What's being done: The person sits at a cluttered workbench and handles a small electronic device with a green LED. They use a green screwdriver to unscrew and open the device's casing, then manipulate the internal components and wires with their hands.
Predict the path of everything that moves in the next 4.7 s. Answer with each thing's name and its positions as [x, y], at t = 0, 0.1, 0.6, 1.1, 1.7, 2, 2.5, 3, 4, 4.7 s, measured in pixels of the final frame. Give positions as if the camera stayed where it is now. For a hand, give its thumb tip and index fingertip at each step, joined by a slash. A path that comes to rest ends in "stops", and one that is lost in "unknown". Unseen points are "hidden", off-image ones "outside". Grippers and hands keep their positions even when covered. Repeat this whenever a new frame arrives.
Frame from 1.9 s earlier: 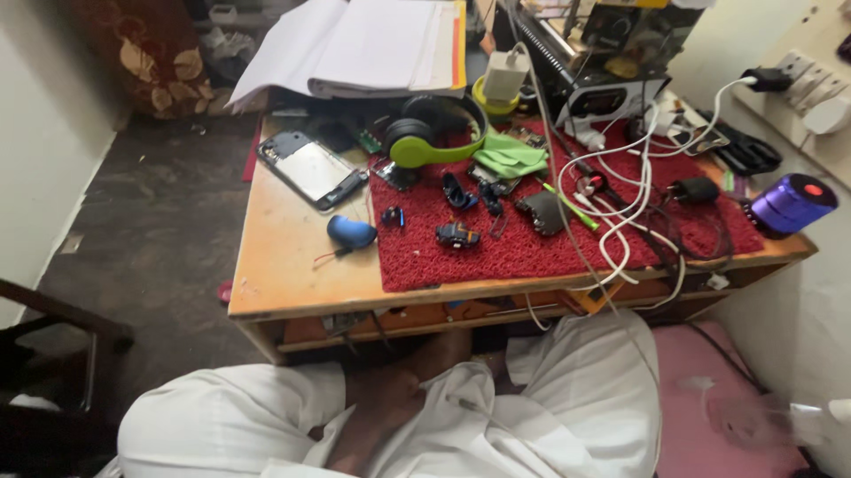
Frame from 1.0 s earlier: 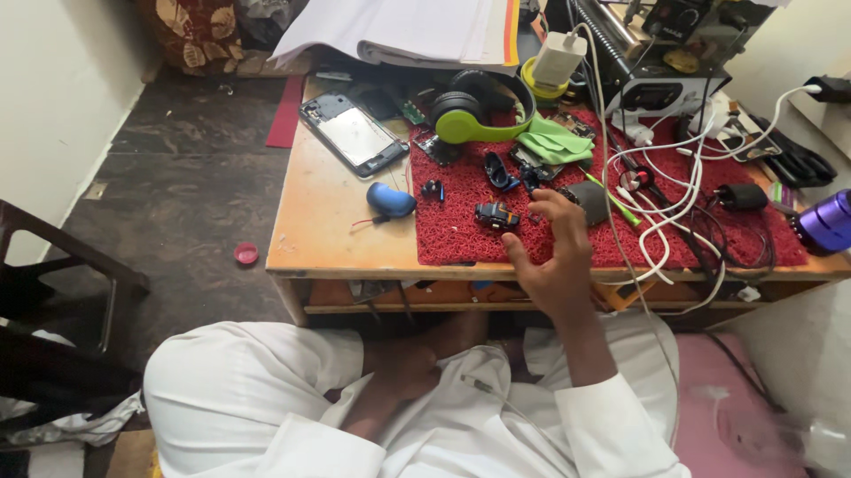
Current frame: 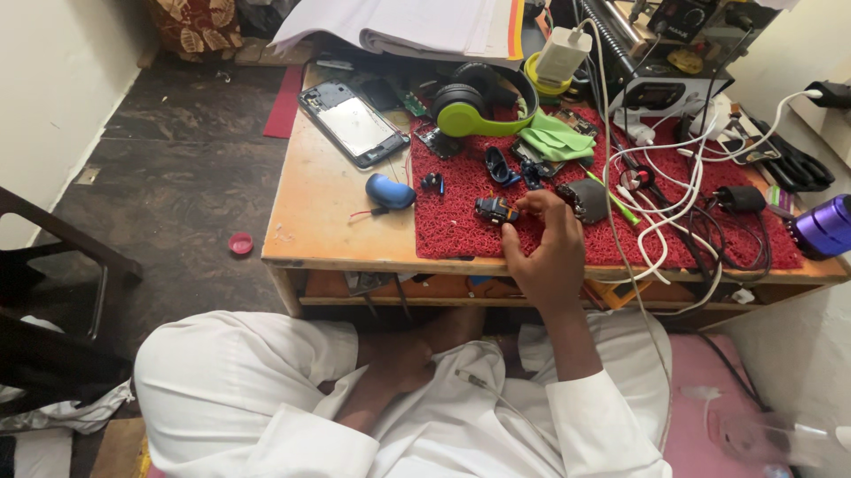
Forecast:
small dark blue electronic device with green LED: [496, 211] [497, 209] [497, 209] [497, 212] [500, 211] [511, 215] [492, 242] [489, 252] [484, 268] [480, 276]
left hand: [431, 366]/[426, 365] [432, 366]/[427, 365] [432, 368]/[426, 366] [430, 370]/[424, 368] [430, 369]/[423, 368] [442, 370]/[427, 371] [503, 265]/[483, 201] [506, 273]/[484, 209] [506, 283]/[481, 229] [503, 281]/[489, 229]
right hand: [510, 226]/[530, 198] [510, 223]/[533, 191] [508, 225]/[528, 188] [511, 226]/[532, 190] [510, 229]/[527, 198] [526, 230]/[541, 210] [522, 256]/[528, 242] [519, 269]/[524, 250] [517, 286]/[536, 253] [522, 293]/[540, 254]

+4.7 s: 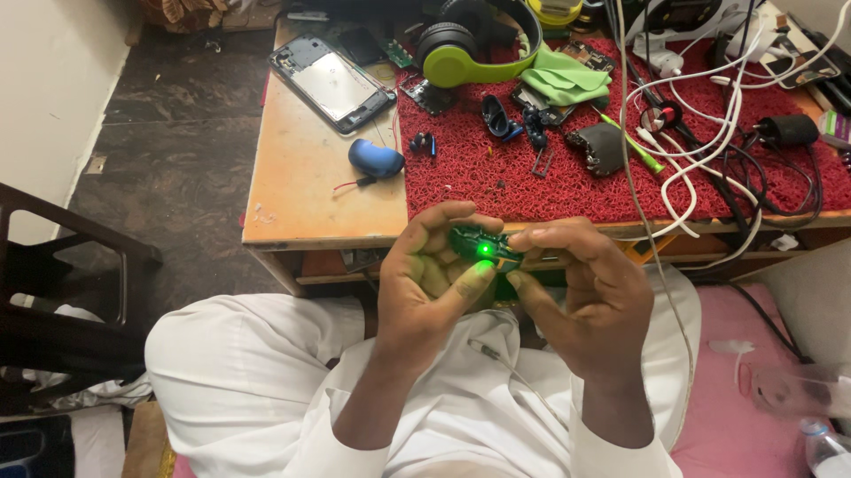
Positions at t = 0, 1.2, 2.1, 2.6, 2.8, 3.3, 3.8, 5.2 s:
small dark blue electronic device with green LED: [484, 247] [503, 258] [533, 307] [547, 336] [544, 341] stops
left hand: [489, 270]/[471, 207] [488, 266]/[499, 244] [511, 320]/[524, 272] [530, 354]/[542, 310] [527, 358]/[539, 313] [528, 357]/[540, 317] [530, 358]/[543, 320] [526, 350]/[538, 316]
right hand: [515, 281]/[533, 235] [539, 257]/[541, 247] [588, 319]/[603, 313] [610, 339]/[583, 312] [603, 348]/[585, 336] [599, 354]/[585, 342] stops

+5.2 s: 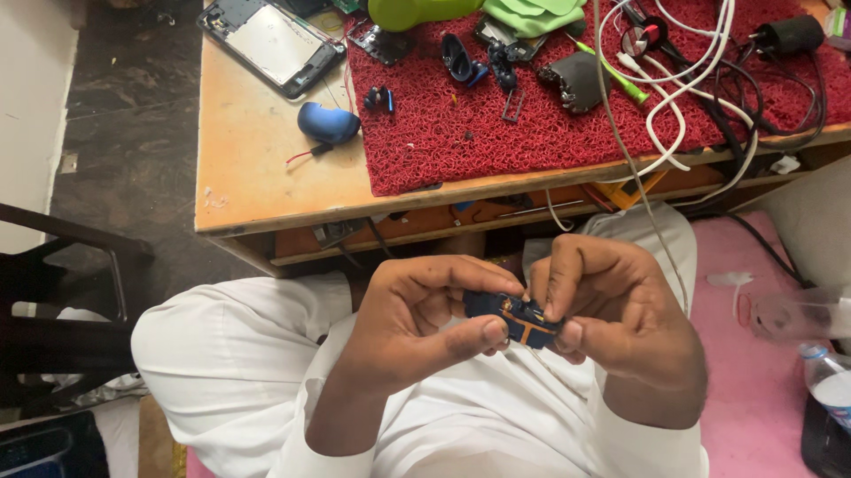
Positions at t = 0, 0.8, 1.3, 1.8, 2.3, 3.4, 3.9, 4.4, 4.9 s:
left hand: [494, 331]/[508, 290] [499, 337]/[510, 291] [505, 341]/[519, 296] [501, 331]/[508, 261] [503, 334]/[507, 273] [506, 349]/[517, 290] [516, 352]/[517, 286] [509, 347]/[514, 283] [500, 346]/[514, 282]
right hand: [570, 330]/[564, 314] [572, 332]/[567, 317] [571, 343]/[575, 325] [566, 356]/[556, 341] [558, 359]/[556, 341] [556, 354]/[562, 347] [550, 352]/[555, 341] stops

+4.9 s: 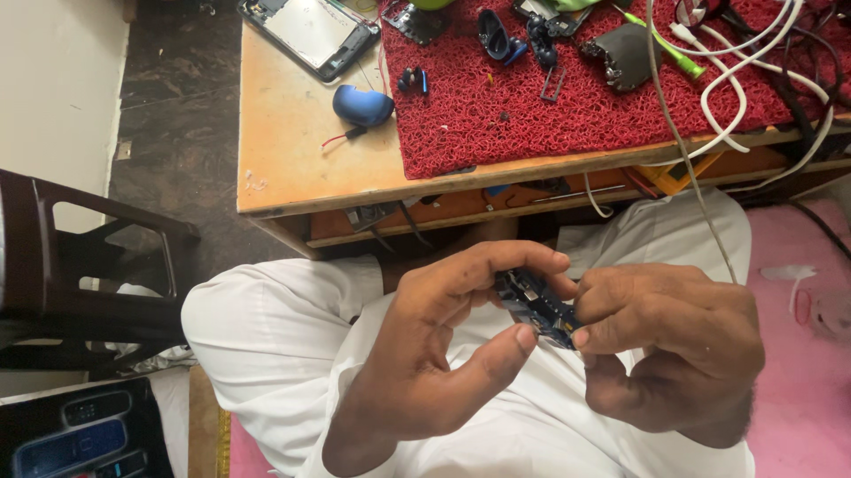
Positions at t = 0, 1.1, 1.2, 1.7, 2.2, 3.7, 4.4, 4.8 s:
small dark blue electronic device with green LED: [537, 307] [553, 312] [551, 310] [553, 300] [555, 302] [551, 327] stops
left hand: [532, 339]/[549, 271] [549, 338]/[553, 266] [552, 344]/[551, 256] [565, 350]/[549, 243] [573, 353]/[550, 275] [568, 364]/[554, 295] [559, 362]/[548, 286] [559, 359]/[537, 283]
right hand: [585, 343]/[593, 330] [621, 334]/[612, 312] [620, 331]/[614, 312] [626, 317]/[613, 298] [630, 313]/[616, 303] [622, 329]/[612, 310] [622, 331]/[613, 311] [622, 327]/[607, 314]

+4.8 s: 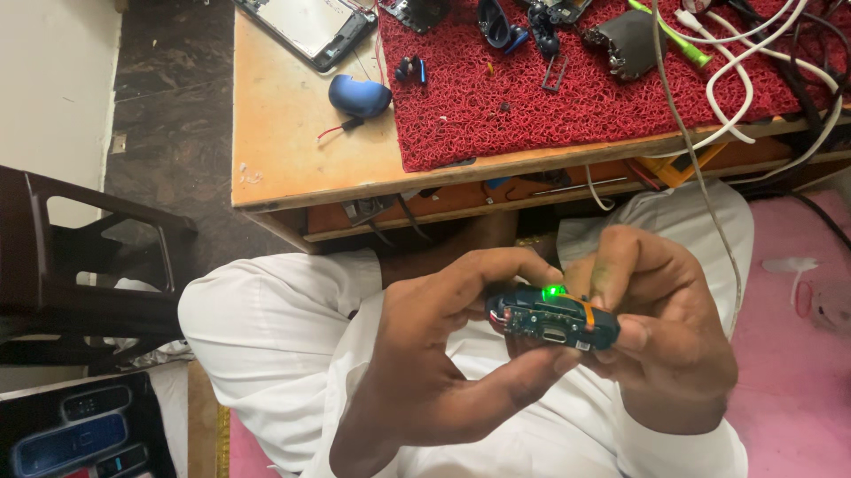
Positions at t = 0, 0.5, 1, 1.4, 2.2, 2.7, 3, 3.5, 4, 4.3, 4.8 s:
small dark blue electronic device with green LED: [553, 319] [554, 322] [556, 335] [562, 344] [572, 362] [578, 364] [570, 362] [537, 345] [534, 363] [529, 362] [521, 353]
left hand: [565, 359]/[542, 280] [565, 367]/[544, 287] [576, 381]/[552, 288] [585, 394]/[561, 302] [602, 418]/[560, 319] [602, 430]/[561, 334] [610, 436]/[550, 344] [583, 419]/[515, 331] [572, 433]/[525, 338] [546, 430]/[520, 340] [547, 408]/[524, 326]
right hand: [630, 325]/[614, 311] [630, 336]/[611, 314] [632, 345]/[613, 330] [638, 354]/[622, 337] [646, 381]/[633, 364] [657, 383]/[634, 361] [641, 381]/[623, 370] [607, 366]/[596, 314] [601, 387]/[590, 326] [589, 371]/[582, 317] [573, 358]/[582, 325]

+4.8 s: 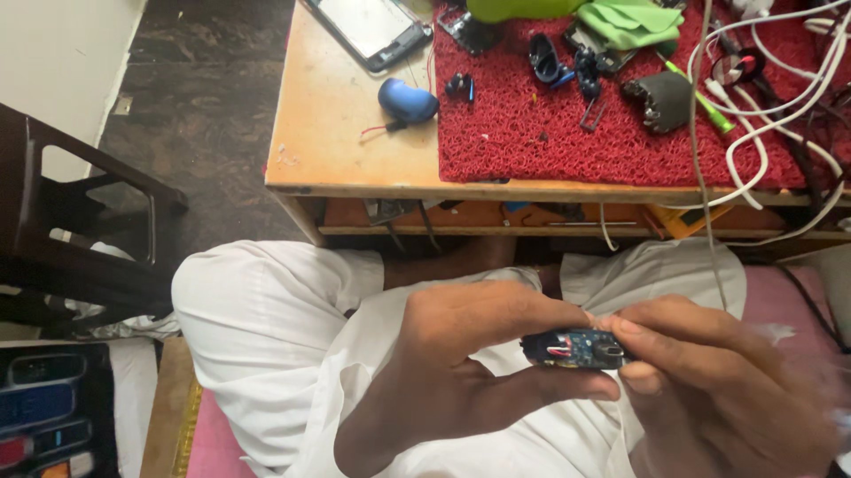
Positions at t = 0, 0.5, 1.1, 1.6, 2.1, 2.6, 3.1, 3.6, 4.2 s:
small dark blue electronic device with green LED: [574, 349] [498, 242] [525, 156] [543, 138] [539, 152] [540, 152] [541, 147] [533, 147] [529, 151]
green screwdriver: [702, 102] [702, 102] [703, 85] [685, 144] [689, 170] [746, 169] [648, 133] [614, 122] [612, 128]
left hand: [601, 399]/[590, 323] [516, 261]/[501, 235] [537, 171]/[528, 136] [551, 153]/[540, 124] [545, 165]/[535, 138] [545, 167]/[535, 136] [544, 164]/[535, 134] [537, 163]/[530, 134] [535, 167]/[526, 138]
right hand: [619, 360]/[629, 332] [594, 274]/[613, 236] [717, 113]/[730, 110] [750, 91]/[755, 94] [707, 212]/[687, 178] [725, 212]/[733, 198] [664, 140]/[656, 146] [617, 134]/[618, 136] [616, 142]/[620, 141]

